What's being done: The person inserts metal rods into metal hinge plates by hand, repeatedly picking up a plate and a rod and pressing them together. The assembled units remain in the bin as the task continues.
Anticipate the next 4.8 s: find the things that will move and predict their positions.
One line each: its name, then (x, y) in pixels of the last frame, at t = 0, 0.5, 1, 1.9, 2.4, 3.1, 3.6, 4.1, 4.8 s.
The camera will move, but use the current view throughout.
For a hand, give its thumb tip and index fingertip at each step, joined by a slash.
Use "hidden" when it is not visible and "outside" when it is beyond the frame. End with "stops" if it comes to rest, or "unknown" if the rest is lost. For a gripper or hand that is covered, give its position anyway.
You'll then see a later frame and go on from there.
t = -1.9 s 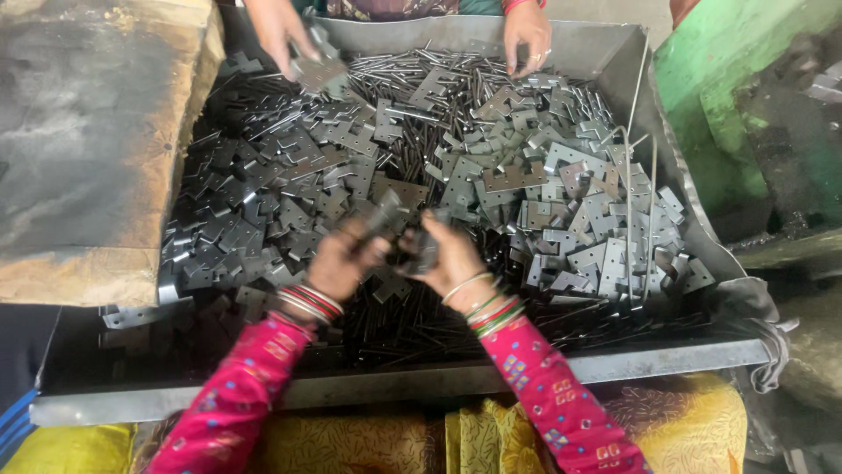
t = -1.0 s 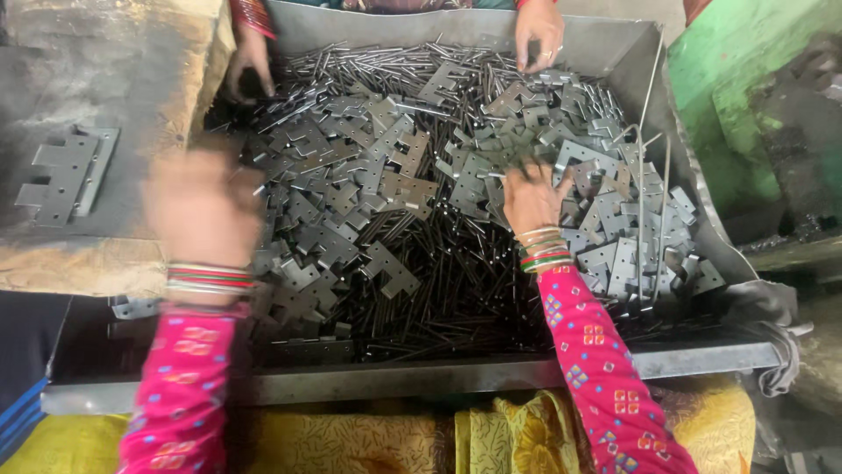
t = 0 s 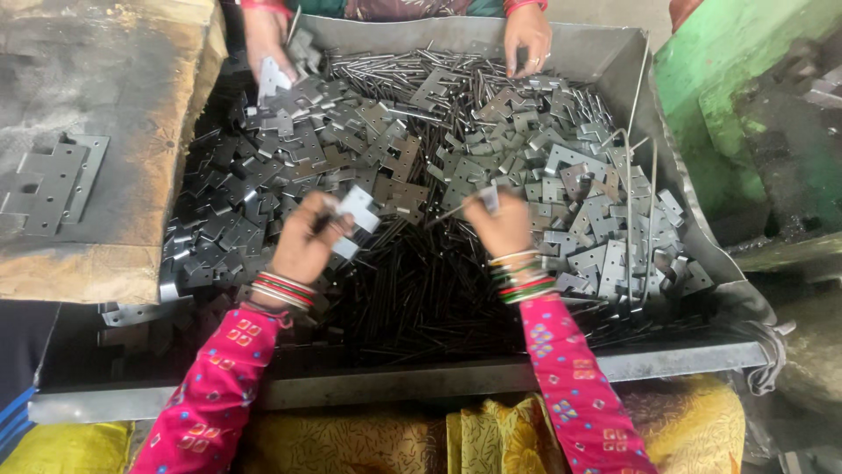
steel hinge plate: (353, 220) (385, 236) (45, 174) hidden hidden hidden hidden hidden hidden
steel hinge plate: (489, 200) (405, 256) (64, 165) hidden hidden hidden hidden hidden hidden
steel hinge plate: hidden hidden hidden (349, 197) (313, 204) (47, 167) (18, 198) stops
steel hinge plate: hidden hidden hidden (388, 242) (475, 216) (64, 168) (55, 188) stops
steel hinge plate: hidden hidden hidden hidden hidden hidden (502, 188) (400, 256) (421, 224)
left hand: (349, 217)/(341, 213) (395, 250)/(383, 227) (61, 217)/(37, 192) (339, 206)/(333, 191) (313, 193)/(325, 192) (67, 209)/(44, 171) (337, 251)/(335, 238) (304, 211)/(314, 186) (325, 245)/(320, 231)
right hand: (467, 203)/(470, 204) (410, 227)/(395, 229) (481, 202)/(497, 189) (394, 257)/(402, 243) (463, 190)/(460, 192) (454, 214)/(457, 191) (505, 183)/(499, 158) (409, 267)/(407, 254) (411, 229)/(416, 218)

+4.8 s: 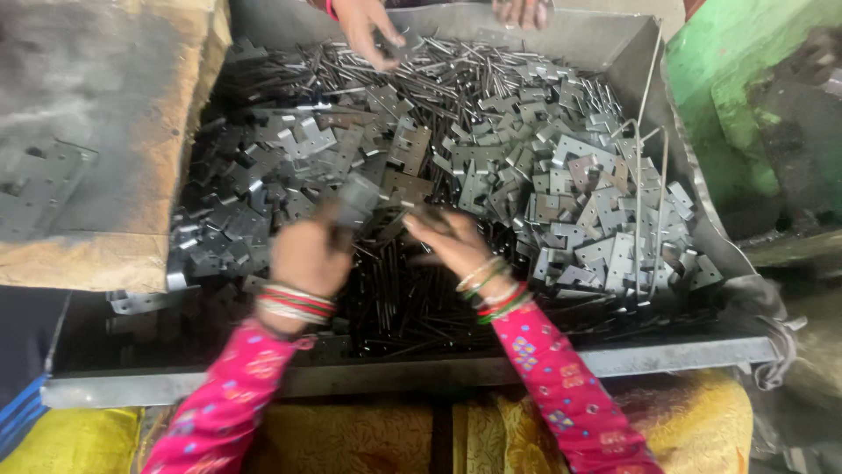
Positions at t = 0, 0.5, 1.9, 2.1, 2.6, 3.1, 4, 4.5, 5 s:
steel hinge plate: hidden hidden (306, 202) (386, 231) (158, 125) (58, 195) (58, 195) (58, 195) hidden
steel hinge plate: hidden hidden (520, 208) (465, 231) (166, 115) (85, 186) (85, 186) (85, 186) hidden
steel hinge plate: hidden hidden hidden hidden hidden hidden (340, 212) (358, 237) (384, 226)
steel hinge plate: hidden hidden hidden hidden hidden (540, 213) (473, 237) (547, 239) (399, 221)
left hand: (332, 239)/(327, 225) (74, 179)/(58, 160) (295, 183)/(305, 187) (391, 226)/(386, 213) (160, 195)/(145, 155) (339, 219)/(350, 201) (314, 190)/(341, 186) (346, 214)/(362, 220) (376, 251)/(374, 210)
right hand: (418, 224)/(423, 213) (522, 205)/(542, 202) (531, 180)/(520, 179) (454, 216)/(439, 216) (520, 228)/(540, 207) (525, 214)/(540, 202) (478, 250)/(485, 241) (539, 203)/(533, 206) (475, 248)/(486, 234)

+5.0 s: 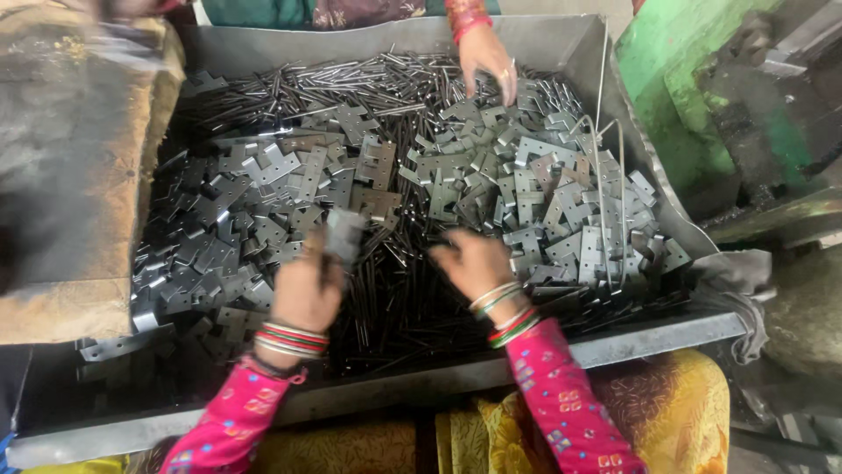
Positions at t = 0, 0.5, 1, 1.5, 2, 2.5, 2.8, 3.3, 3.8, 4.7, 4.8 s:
steel hinge plate: (339, 240) (10, 208) outside outside outside hidden hidden hidden hidden hidden hidden
steel hinge plate: (350, 233) (22, 197) (17, 221) (17, 221) (17, 221) (17, 221) hidden hidden hidden hidden hidden
steel hinge plate: hidden hidden hidden (319, 239) (293, 247) (320, 267) (295, 231) (299, 208) hidden hidden hidden
steel hinge plate: hidden hidden hidden hidden (500, 193) (431, 220) (528, 170) (311, 200) hidden hidden hidden
steel hinge plate: hidden hidden hidden hidden hidden hidden hidden hidden hidden (323, 231) (298, 220)
steel hinge plate: hidden hidden hidden hidden hidden hidden hidden hidden hidden (414, 226) (460, 203)
left hand: (334, 265)/(327, 224) (15, 248)/outside (304, 253)/(303, 258) (284, 223)/(286, 219) (296, 239)/(296, 228) (322, 261)/(322, 256) (289, 221)/(293, 211) (289, 264)/(283, 232) (137, 206)/(120, 196) (319, 232)/(308, 221) (294, 211)/(289, 207)
right hand: (437, 251)/(448, 236) (502, 221)/(501, 219) (514, 196)/(514, 192) (434, 240)/(441, 233) (472, 189)/(467, 184) (430, 232)/(437, 223) (487, 180)/(483, 177) (396, 233)/(394, 222) (555, 203)/(581, 197) (426, 235)/(428, 222) (449, 213)/(453, 203)

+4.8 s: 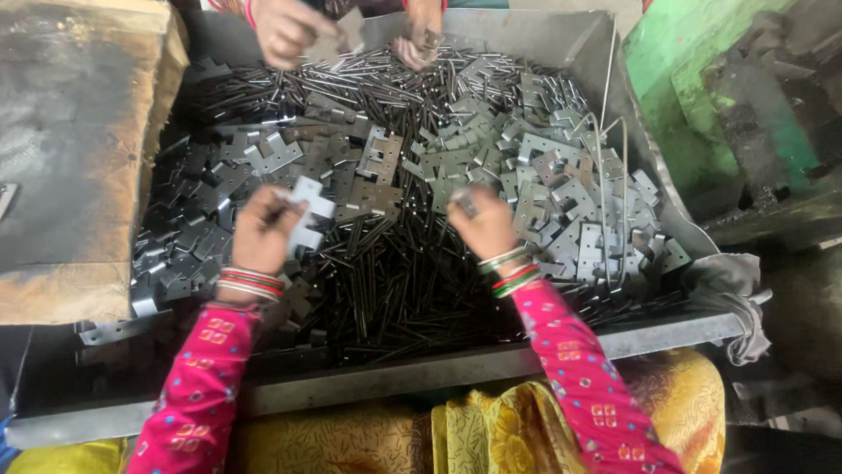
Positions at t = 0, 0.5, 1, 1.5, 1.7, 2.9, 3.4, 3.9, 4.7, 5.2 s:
steel hinge plate: (307, 215) (391, 259) outside outside outside outside hidden hidden hidden hidden
steel hinge plate: (467, 200) (401, 254) outside outside outside outside hidden hidden hidden hidden
steel hinge plate: hidden hidden hidden hidden hidden (254, 242) (127, 197) outside stops
steel hinge plate: hidden hidden hidden (514, 223) (526, 227) (412, 252) (141, 176) outside stops
steel hinge plate: hidden hidden hidden hidden hidden hidden hidden hidden (279, 244) (214, 206)
steel hinge plate: hidden hidden hidden hidden hidden hidden hidden hidden (371, 283) (428, 209)
left hand: (302, 206)/(296, 202) (394, 262)/(380, 229) outside (176, 218)/(173, 206) (270, 261)/(268, 262) (279, 249)/(284, 220) (176, 220)/(163, 200) (210, 223)/(186, 210) (278, 238)/(275, 237) (214, 222)/(216, 196)
right hand: (456, 209)/(460, 200) (416, 230)/(398, 234) (517, 248)/(534, 226) (519, 224)/(524, 216) (557, 214)/(549, 207) (418, 221)/(402, 222) (467, 223)/(493, 226) (541, 214)/(550, 213) (375, 287)/(363, 274) (400, 226)/(398, 223)

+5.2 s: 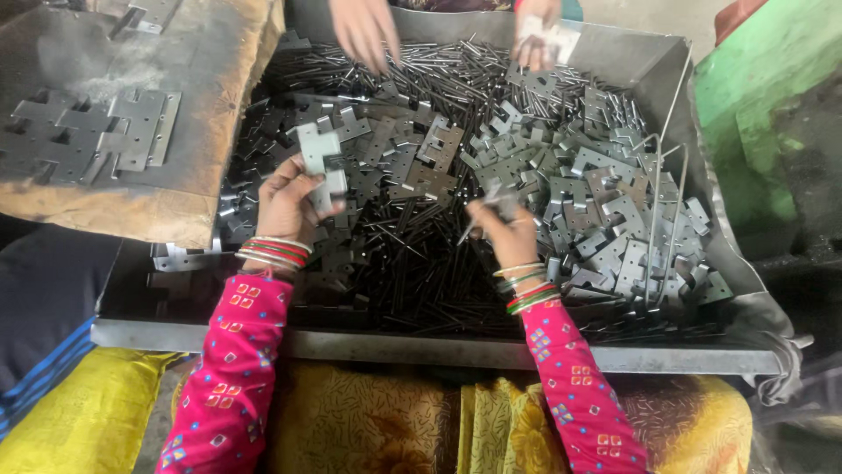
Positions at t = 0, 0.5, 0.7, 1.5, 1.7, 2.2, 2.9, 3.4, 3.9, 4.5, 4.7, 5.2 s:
steel hinge plate: (320, 166) (398, 218) (333, 159) (159, 70) (159, 70) hidden hidden hidden hidden hidden hidden hidden
steel hinge plate: (501, 201) (409, 215) (343, 150) (182, 81) (182, 81) hidden hidden hidden hidden hidden hidden hidden
steel hinge plate: hidden hidden hidden hidden hidden (355, 218) (402, 241) (390, 254) (233, 111) (148, 106) (148, 106) hidden
steel hinge plate: hidden hidden hidden (546, 175) (545, 204) (391, 249) (410, 236) (404, 230) (241, 98) (180, 119) (180, 119) hidden
steel hinge plate: hidden hidden hidden hidden hidden hidden hidden hidden (490, 218) (577, 200) (538, 206) (425, 231)
left hand: (320, 179)/(324, 157) (394, 237)/(392, 211) (325, 176)/(325, 160) (358, 279)/(351, 272) (353, 274)/(351, 273) (364, 231)/(367, 226) (403, 246)/(396, 222) (387, 241)/(399, 221) (229, 155)/(218, 105) (360, 249)/(371, 225) (365, 238)/(374, 222) (353, 193)/(347, 179)
right hand: (473, 212)/(471, 210) (440, 206)/(448, 208) (483, 197)/(497, 190) (562, 178)/(557, 163) (552, 192)/(539, 178) (419, 257)/(402, 241) (420, 214)/(406, 218) (500, 230)/(507, 206) (504, 199)/(512, 195) (619, 177)/(577, 170) (557, 180)/(531, 184) (430, 246)/(433, 232)

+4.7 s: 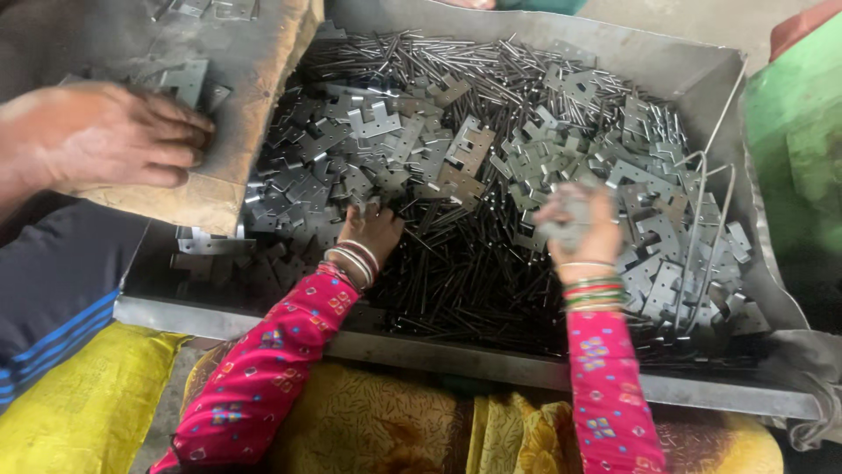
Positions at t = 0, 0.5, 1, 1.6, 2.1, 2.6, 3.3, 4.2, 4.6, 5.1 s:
steel hinge plate: hidden (377, 201) (436, 210) (406, 172) (180, 105) (152, 114) hidden hidden hidden hidden
steel hinge plate: (566, 217) (445, 233) (487, 221) (416, 163) (197, 100) (181, 120) hidden hidden hidden hidden
steel hinge plate: hidden hidden hidden hidden hidden hidden (392, 208) (422, 212) (155, 77) (130, 122)
steel hinge plate: hidden hidden hidden hidden (543, 220) (583, 220) (453, 231) (452, 217) (167, 71) (164, 112)
left hand: (384, 235)/(394, 220) (376, 190)/(371, 175) (439, 227)/(434, 196) (391, 200)/(396, 168) (183, 124)/(175, 91) (353, 210)/(348, 206) (391, 219)/(383, 183) (413, 231)/(409, 217) (162, 111)/(154, 96) (392, 198)/(394, 186)
right hand: (590, 192)/(562, 194) (450, 249)/(454, 235) (487, 205)/(469, 205) (578, 208)/(599, 203) (569, 199)/(568, 192) (584, 203)/(575, 184) (462, 248)/(458, 237) (457, 226)/(461, 219) (531, 211)/(549, 205) (514, 199)/(524, 196)

